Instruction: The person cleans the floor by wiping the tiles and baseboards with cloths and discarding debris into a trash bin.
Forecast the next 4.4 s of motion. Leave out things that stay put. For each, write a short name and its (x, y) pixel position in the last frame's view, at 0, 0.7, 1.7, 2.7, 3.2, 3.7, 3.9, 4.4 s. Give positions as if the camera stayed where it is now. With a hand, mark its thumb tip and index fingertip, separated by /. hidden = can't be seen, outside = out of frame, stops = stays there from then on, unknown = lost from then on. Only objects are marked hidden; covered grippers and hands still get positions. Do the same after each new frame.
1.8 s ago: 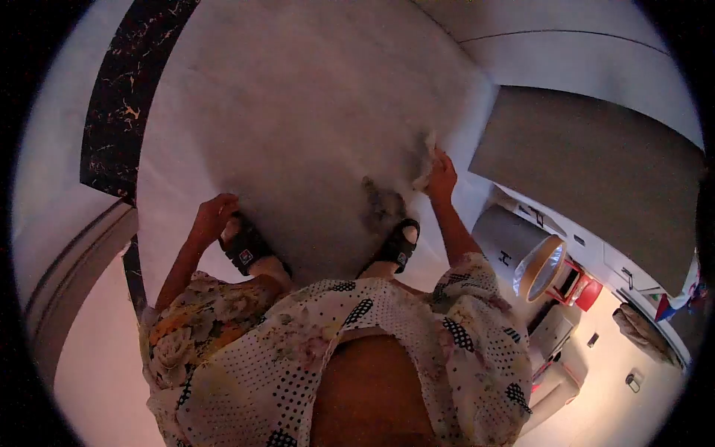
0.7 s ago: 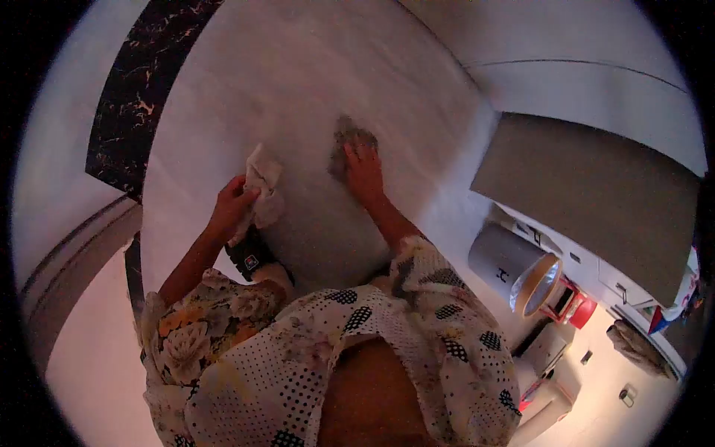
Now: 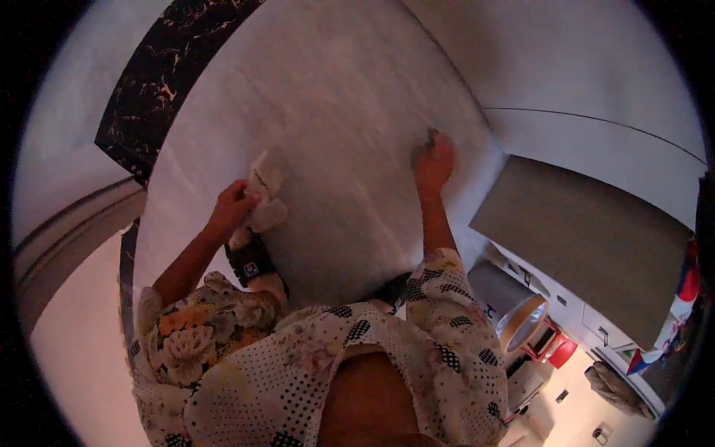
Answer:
white cloth: (266, 190) (266, 197) (272, 196) (270, 201) stops
right hand: (425, 148)/(433, 136) (366, 211)/(367, 196) (333, 197)/(332, 178) (348, 221)/(353, 215) (398, 215)/(401, 215) (398, 222)/(399, 217) (366, 216)/(367, 206) (363, 203)/(366, 200)

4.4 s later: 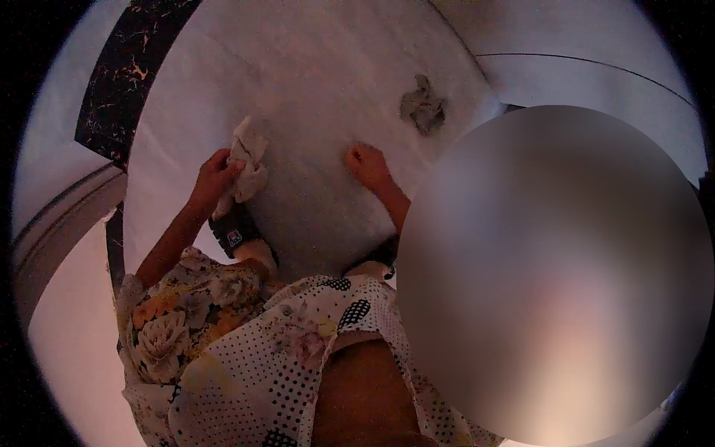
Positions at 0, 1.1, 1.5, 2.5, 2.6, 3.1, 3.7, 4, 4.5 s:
white cloth: (249, 161) (223, 166) (217, 180) (208, 187) (208, 188) (212, 190) (209, 188) (209, 193) (217, 188)
dark gray cloth: (422, 107) (422, 107) (422, 107) (422, 107) (422, 107) (422, 107) (422, 107) (416, 100) (443, 180)
left hand: (240, 163)/(241, 154) (204, 166)/(207, 159) (203, 175)/(207, 167) (192, 186)/(193, 179) (193, 186)/(195, 180) (196, 193)/(199, 184) (195, 192)/(196, 185) (194, 198)/(196, 190) (204, 189)/(207, 179)
right hand: (350, 156)/(353, 154) (553, 287)/(549, 286) (558, 290)/(548, 285) (549, 272)/(554, 273) (557, 271)/(560, 274) (542, 273)/(547, 273) (493, 208)/(492, 206) (419, 107)/(432, 94) (447, 176)/(453, 166)

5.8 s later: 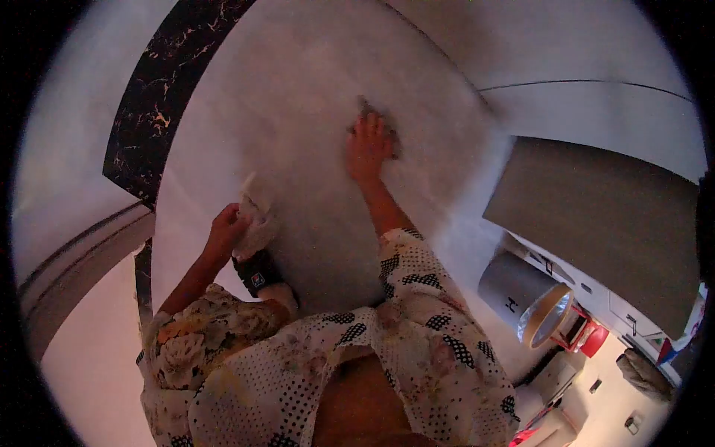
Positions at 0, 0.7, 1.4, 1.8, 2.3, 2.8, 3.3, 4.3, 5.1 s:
white cloth: (256, 217) (253, 219) (258, 220) (258, 217) (253, 217) (254, 219) (257, 217) (266, 195) (301, 187)
dark gray cloth: (374, 129) (353, 222) (377, 201) (387, 196) (305, 195) (305, 195) (305, 195) (305, 195) (307, 206)
left hand: (247, 217)/(249, 209) (246, 219)/(247, 213) (251, 220)/(251, 214) (251, 218)/(250, 209) (246, 218)/(246, 209) (248, 220)/(247, 213) (250, 218)/(251, 211) (255, 208)/(252, 196) (286, 207)/(293, 183)
right hand: (355, 139)/(365, 121) (349, 247)/(335, 236) (383, 209)/(379, 201) (389, 206)/(390, 192) (349, 187)/(352, 167) (375, 256)/(367, 242) (336, 206)/(336, 187) (341, 254)/(334, 235) (403, 248)/(410, 231)

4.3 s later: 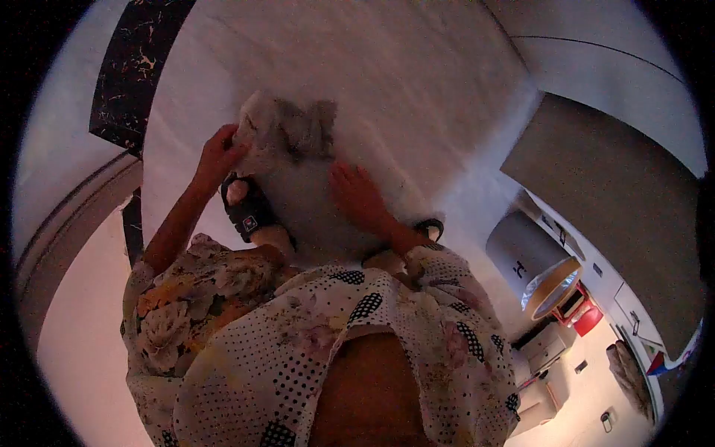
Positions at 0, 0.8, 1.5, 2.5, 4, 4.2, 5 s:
white cloth: (259, 129) (301, 119) (286, 119) (276, 121) (274, 129) (273, 128) (266, 126)
dark gray cloth: (307, 129) (308, 141) (297, 140) (290, 140) (288, 145) (288, 144) (280, 144)
left hand: (245, 144)/(244, 130) (283, 142)/(292, 115) (274, 145)/(276, 117) (267, 144)/(264, 119) (263, 152)/(260, 125) (264, 151)/(261, 122) (268, 149)/(264, 121)
right hand: (344, 196)/(337, 175) (413, 195)/(423, 176) (394, 194)/(404, 177) (412, 169)/(420, 165) (419, 166)/(422, 165) (433, 174)/(438, 172) (571, 322)/(574, 323)

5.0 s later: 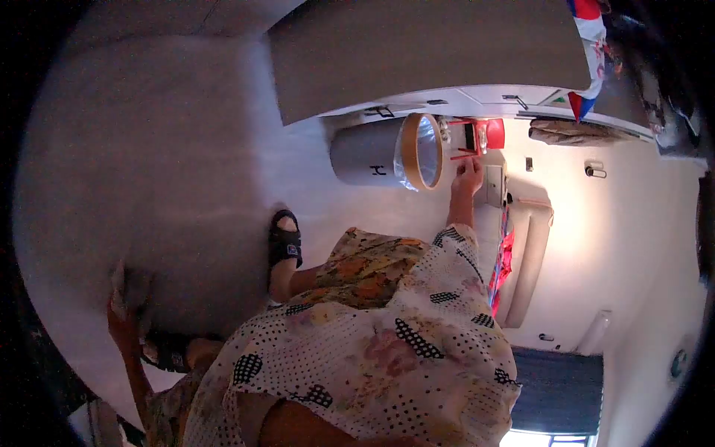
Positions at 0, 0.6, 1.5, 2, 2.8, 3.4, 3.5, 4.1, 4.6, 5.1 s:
white cloth: (120, 288) (115, 301) (110, 303) (110, 303) (104, 299) (125, 313) (125, 318) (119, 304) (115, 319) (123, 323)
dark gray cloth: (139, 288) (133, 300) (130, 299) (129, 298) (122, 289) (140, 291) (142, 263) (205, 232) (156, 246) (287, 172)
left hand: (135, 301)/(116, 286) (129, 319)/(109, 308) (123, 321)/(105, 311) (125, 318)/(106, 306) (121, 312)/(107, 301) (135, 321)/(120, 305) (130, 320)/(118, 307) (124, 310)/(116, 304) (123, 330)/(114, 322) (128, 325)/(120, 320)
right hand: (467, 157)/(470, 155) (473, 157)/(456, 157) (422, 159)/(431, 149) (429, 154)/(434, 147) (397, 108)/(398, 98) (134, 285)/(124, 277) (146, 248)/(140, 245) (211, 260)/(197, 242) (174, 232)/(158, 226) (278, 181)/(278, 168)

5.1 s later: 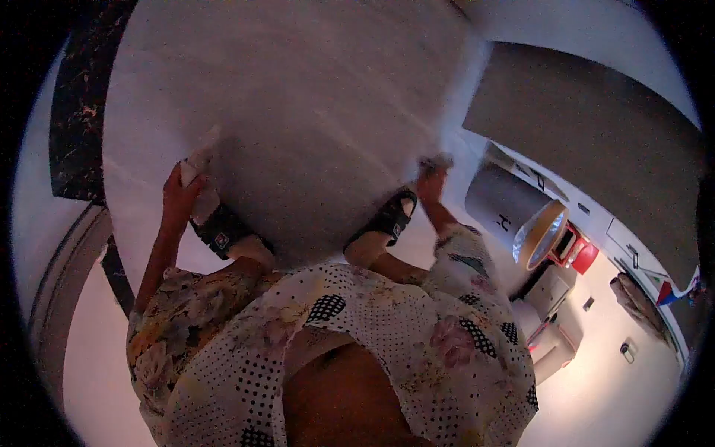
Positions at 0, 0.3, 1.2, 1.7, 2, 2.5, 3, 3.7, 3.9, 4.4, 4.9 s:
white cloth: (199, 168) (224, 154) (189, 164) (207, 142) (201, 149) (197, 142) (170, 152) (166, 172) (168, 164) (157, 166) (145, 160)
dark gray cloth: (435, 165) (369, 147) (450, 210) (432, 166) (436, 212) (313, 118) (348, 115) (279, 139) (282, 178) (211, 119) (217, 141)
left hand: (204, 174)/(197, 163) (223, 160)/(217, 147) (190, 169)/(182, 157) (207, 159)/(198, 140) (202, 162)/(197, 147) (202, 158)/(197, 142) (177, 168)/(173, 156) (172, 180)/(166, 170) (174, 177)/(169, 166) (162, 177)/(159, 167) (153, 167)/(151, 159)
right hand: (423, 166)/(430, 156) (389, 157)/(389, 141) (452, 198)/(455, 201) (441, 179)/(443, 169) (431, 196)/(437, 193) (304, 142)/(311, 116) (356, 130)/(359, 109) (303, 164)/(291, 152) (295, 190)/(282, 175) (228, 128)/(215, 110) (224, 158)/(209, 150)

